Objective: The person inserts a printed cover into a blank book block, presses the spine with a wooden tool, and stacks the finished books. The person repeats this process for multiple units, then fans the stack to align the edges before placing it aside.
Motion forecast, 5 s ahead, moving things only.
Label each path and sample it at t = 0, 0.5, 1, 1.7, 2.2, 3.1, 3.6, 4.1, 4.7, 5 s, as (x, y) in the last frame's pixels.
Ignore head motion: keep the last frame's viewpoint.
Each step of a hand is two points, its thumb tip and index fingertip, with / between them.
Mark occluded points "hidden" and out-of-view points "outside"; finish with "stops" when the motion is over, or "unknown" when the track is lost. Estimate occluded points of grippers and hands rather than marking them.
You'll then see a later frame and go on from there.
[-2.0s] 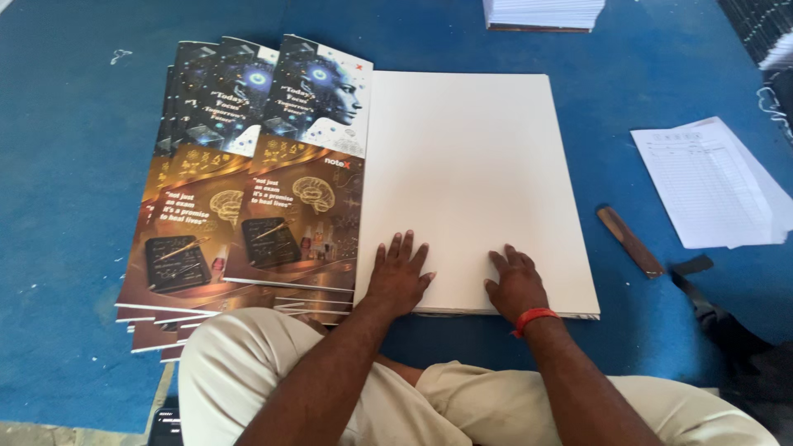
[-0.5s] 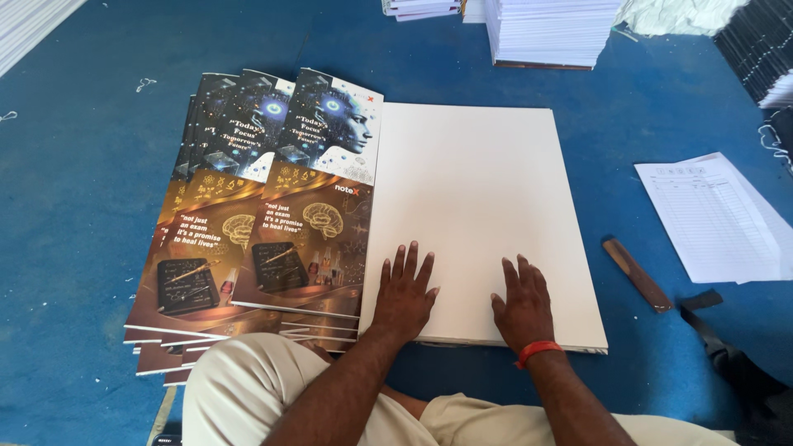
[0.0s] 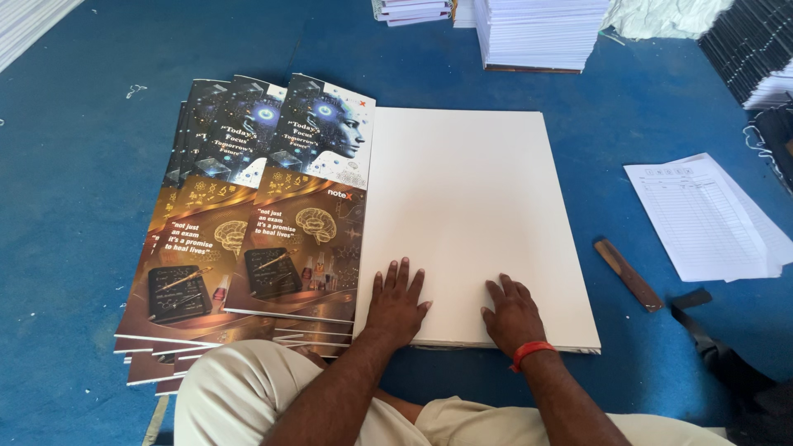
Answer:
printed cover with blank inner sheets: (468, 221) (468, 221) (468, 221) (468, 221) (468, 221) (476, 222) (473, 226) (471, 231) (473, 230) (491, 226)
left hand: (429, 302)/(420, 270) (427, 301)/(419, 268) (426, 301)/(418, 269) (562, 297)/(552, 251) (430, 259)/(414, 230) (384, 255)/(362, 259) (389, 268)/(361, 264) (395, 275)/(363, 252) (431, 288)/(417, 248) (451, 292)/(438, 249)
right hand: (484, 308)/(492, 282) (484, 307)/(491, 281) (484, 307)/(491, 281) (481, 302)/(500, 262) (488, 299)/(496, 277) (572, 269)/(587, 281) (568, 276)/(586, 276) (561, 282)/(587, 275) (571, 260)/(591, 243) (599, 230)/(611, 206)

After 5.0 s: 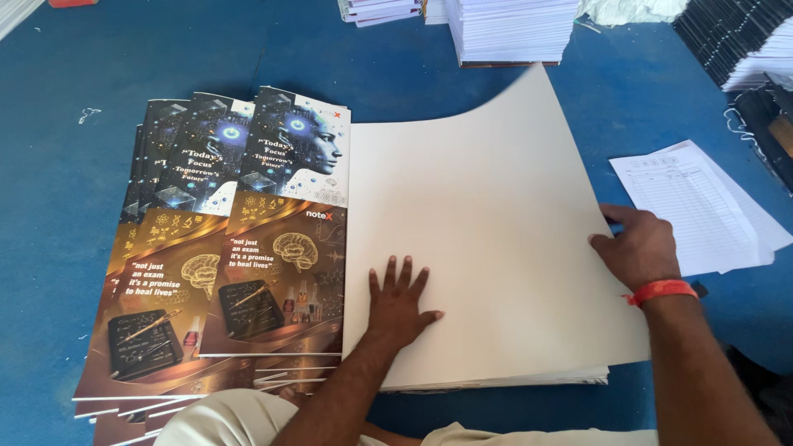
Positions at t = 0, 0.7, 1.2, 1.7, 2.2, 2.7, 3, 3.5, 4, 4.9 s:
printed cover with blank inner sheets: (477, 242) (445, 223) (447, 223) (448, 228) (438, 231) stops
left hand: (441, 315)/(423, 268) (396, 223)/(385, 207) (444, 216)/(428, 191) (390, 230)/(374, 222) (389, 235)/(382, 243) (390, 234)/(375, 243) (396, 236)/(374, 234) (419, 224)/(409, 210) (416, 236)/(410, 218) (413, 241)/(406, 220)
right hand: (591, 241)/(601, 213) (419, 286)/(413, 249) (447, 225)/(448, 206) (440, 215)/(450, 179) (415, 233)/(438, 183) (415, 235)/(436, 186) (414, 236)/(436, 187) (419, 233)/(432, 189) (487, 224)/(492, 196) (612, 290)/(622, 278)

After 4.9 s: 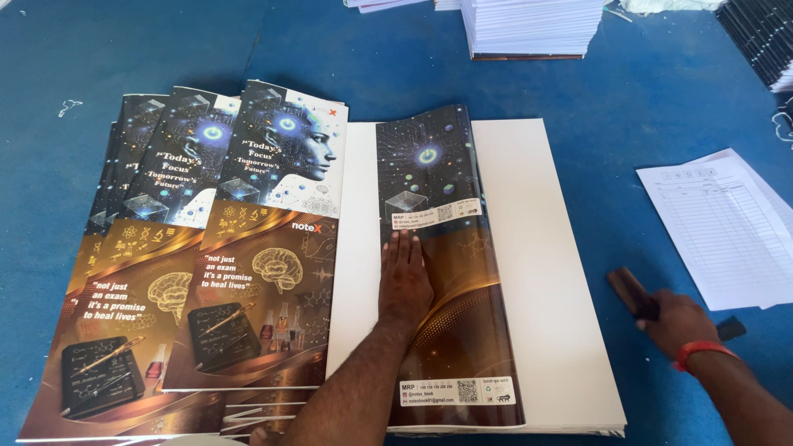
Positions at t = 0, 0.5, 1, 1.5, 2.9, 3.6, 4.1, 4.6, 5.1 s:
brown wooden creasing tool: (641, 304) (519, 233) (468, 237) (475, 248) (506, 339) (514, 410) outside (501, 335) (497, 270)
printed cover with blank inner sheets: (444, 254) (443, 251) (443, 252) (442, 249) (444, 253) (441, 258) (438, 260) (422, 273) (422, 268)
left hand: (420, 263)/(414, 238) (419, 264)/(415, 237) (423, 271)/(414, 237) (419, 272)/(413, 236) (421, 276)/(413, 242) (419, 280)/(411, 245) (420, 279)/(411, 248) (399, 293)/(395, 262) (399, 295)/(396, 261)
right hand: (640, 322)/(651, 308) (527, 242)/(524, 233) (480, 242)/(469, 228) (489, 250)/(477, 238) (528, 339)/(503, 323) (535, 403)/(508, 386) (531, 439)/(511, 431) (475, 380)/(485, 330) (475, 306)/(486, 266)

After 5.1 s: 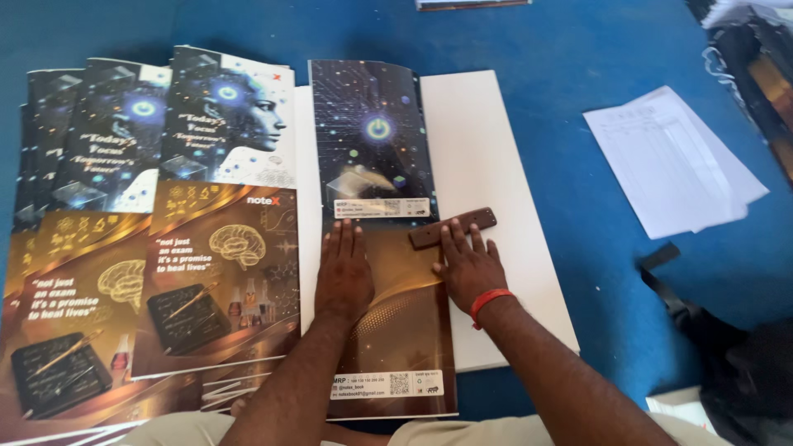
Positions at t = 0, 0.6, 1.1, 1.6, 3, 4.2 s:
brown wooden creasing tool: (452, 228) (449, 236) (450, 231) (440, 205) (436, 120) (498, 109)
right hand: (436, 265)/(445, 225) (438, 276)/(429, 240) (430, 271)/(433, 232) (421, 241)/(427, 203) (420, 151)/(426, 120) (490, 126)/(499, 103)

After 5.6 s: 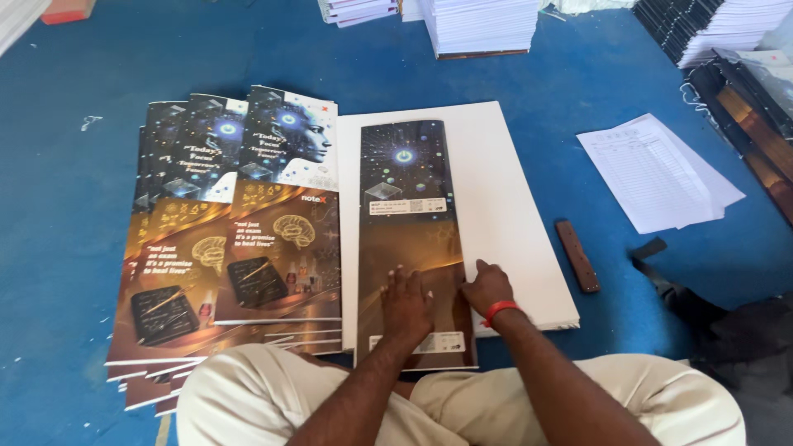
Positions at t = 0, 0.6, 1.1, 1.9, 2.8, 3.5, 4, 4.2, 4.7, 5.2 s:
printed cover with blank inner sheets: (411, 233) (433, 225) (417, 226) (418, 225) hidden hidden hidden hidden hidden hidden
folded noteX booklet: (285, 197) (285, 197) (285, 197) (291, 198) (424, 237) (416, 225) (416, 229) (414, 228) (416, 226) (462, 234)
folded noteX booklet: (198, 216) (198, 216) (198, 216) (198, 216) (198, 216) (198, 216) (219, 229) (230, 227) (317, 208) (401, 231)
left hand: (430, 296)/(415, 270) (447, 232)/(430, 225) (386, 255)/(379, 249) (260, 241)/(235, 232) (380, 289)/(361, 284) (376, 284)/(359, 280) (295, 264)/(245, 254) (290, 279)/(258, 248) (337, 253)/(321, 237) (402, 280)/(378, 248)
right hand: (464, 285)/(475, 272) (440, 268)/(434, 241) (462, 300)/(477, 288) (462, 300)/(468, 293) (460, 299)/(471, 285) (462, 305)/(470, 287) (462, 308)/(472, 289) (462, 308)/(471, 290) (461, 306)/(472, 283) (473, 285)/(470, 295)

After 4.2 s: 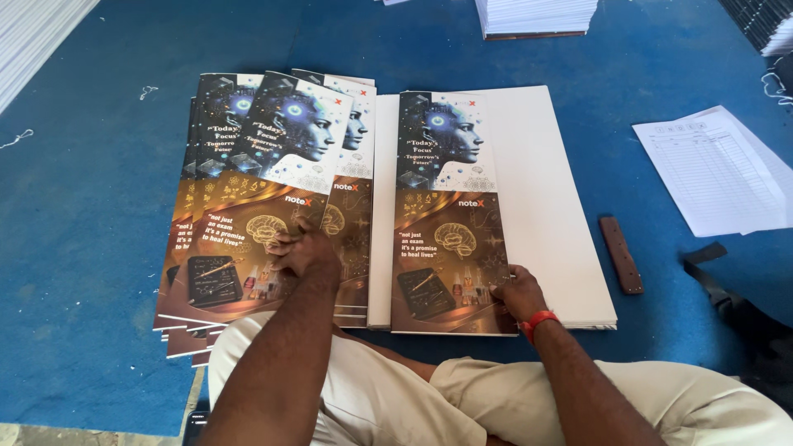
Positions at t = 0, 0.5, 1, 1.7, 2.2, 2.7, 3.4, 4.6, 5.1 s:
folded noteX booklet: (449, 206) (451, 204) (499, 214) hidden hidden hidden hidden hidden hidden
folded noteX booklet: (271, 195) (360, 177) (449, 202) (453, 199) (452, 199) (452, 200) (453, 201) hidden hidden
folded noteX booklet: (348, 193) (348, 193) (348, 193) (348, 193) (348, 193) (323, 179) (335, 102) (455, 191) (453, 194)
left hand: (325, 247)/(297, 216) (372, 223)/(357, 206) (434, 255)/(412, 222) (442, 269)/(418, 233) (397, 231)/(382, 209) (315, 231)/(255, 202) (299, 179)/(289, 178) (408, 250)/(388, 246) (323, 207)/(299, 195)
right hand: (493, 288)/(503, 270) (493, 285)/(505, 264) (506, 265)/(502, 275) (495, 288)/(505, 259) (502, 284)/(500, 262) (503, 284)/(500, 261) (499, 284)/(501, 261) stops

